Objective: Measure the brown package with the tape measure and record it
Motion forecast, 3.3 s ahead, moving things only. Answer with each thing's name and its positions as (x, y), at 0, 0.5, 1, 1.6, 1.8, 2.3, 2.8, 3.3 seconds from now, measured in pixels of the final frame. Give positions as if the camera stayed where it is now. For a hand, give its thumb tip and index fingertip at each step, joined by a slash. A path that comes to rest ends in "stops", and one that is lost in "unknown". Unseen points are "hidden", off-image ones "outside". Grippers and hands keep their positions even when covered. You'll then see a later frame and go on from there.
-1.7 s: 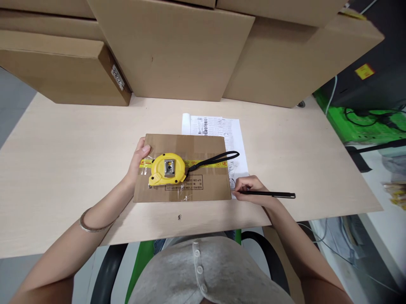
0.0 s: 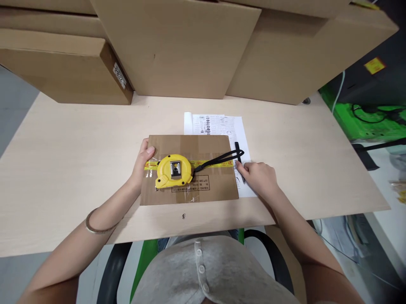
yellow tape measure: (174, 171) (174, 171) (156, 157) (203, 159) (252, 153) (254, 158) (156, 167) (232, 195)
left hand: (153, 146)/(156, 145) (142, 153)/(160, 145) (130, 147)/(159, 145) (152, 161)/(163, 148) (152, 161)/(163, 148) (151, 160)/(161, 148) (122, 147)/(161, 144) (158, 189)/(173, 164)
right hand: (237, 163)/(247, 178) (197, 170)/(198, 146) (154, 176)/(149, 143) (203, 170)/(192, 153) (244, 166)/(241, 146) (248, 170)/(248, 149) (158, 177)/(144, 163) (230, 194)/(220, 199)

